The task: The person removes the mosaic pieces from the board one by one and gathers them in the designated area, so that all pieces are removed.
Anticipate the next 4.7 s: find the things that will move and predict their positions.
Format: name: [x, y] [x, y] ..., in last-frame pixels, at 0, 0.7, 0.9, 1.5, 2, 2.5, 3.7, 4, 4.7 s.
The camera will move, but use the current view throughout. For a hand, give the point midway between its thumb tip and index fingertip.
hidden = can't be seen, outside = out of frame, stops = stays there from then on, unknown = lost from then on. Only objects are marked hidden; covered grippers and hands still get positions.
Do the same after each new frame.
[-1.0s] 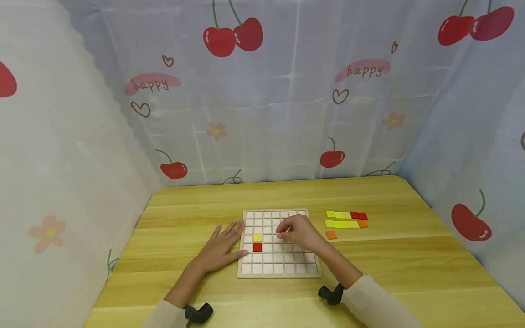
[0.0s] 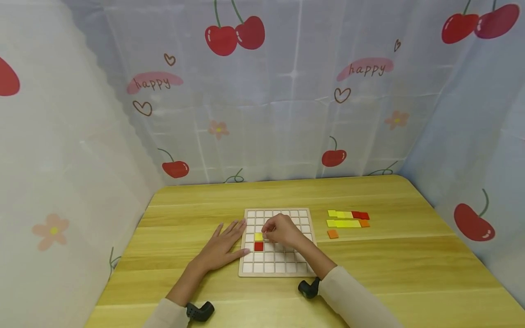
yellow square mosaic tile: [258, 237] [258, 237] [258, 237] [258, 238] [261, 238] [270, 238] [293, 236] [300, 233] [314, 224]
right hand: [265, 234] [264, 236] [263, 236] [262, 235] [265, 234] [273, 234] [297, 232] [304, 229] [320, 222]

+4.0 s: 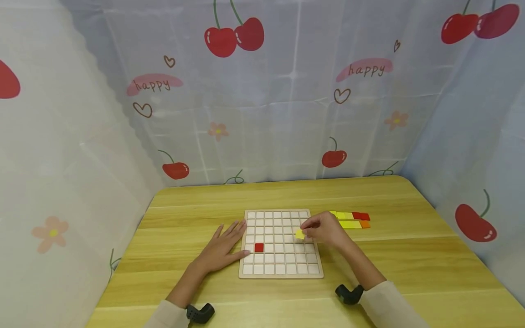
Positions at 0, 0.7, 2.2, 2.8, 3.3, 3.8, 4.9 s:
yellow square mosaic tile: [300, 234] [315, 225] [342, 227] [344, 232] stops
right hand: [304, 231] [320, 223] [347, 225] [348, 229] [347, 230] [347, 230] [343, 222]

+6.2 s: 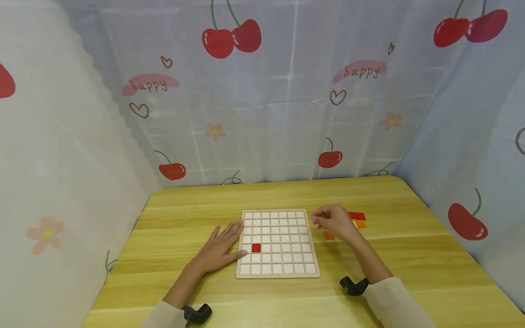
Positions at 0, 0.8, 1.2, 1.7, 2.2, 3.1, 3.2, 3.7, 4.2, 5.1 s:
right hand: [314, 218] [289, 230] [275, 236] [264, 242] [260, 246] stops

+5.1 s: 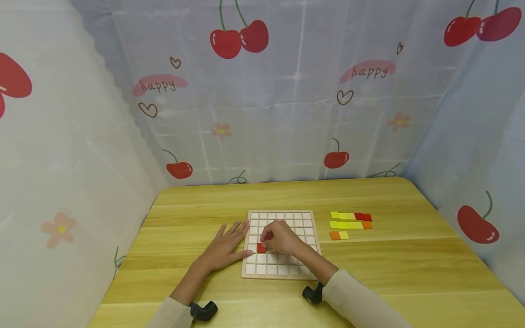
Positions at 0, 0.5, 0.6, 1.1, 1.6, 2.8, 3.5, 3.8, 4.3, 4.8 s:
red square mosaic tile: [262, 248] [264, 248] [266, 248] [274, 248] [281, 250] [302, 235] [316, 229] [322, 226] [333, 222] [343, 223]
right hand: [264, 244] [267, 244] [268, 244] [277, 245] [284, 247] [305, 233] [320, 226] [326, 224] [337, 220] [346, 220]

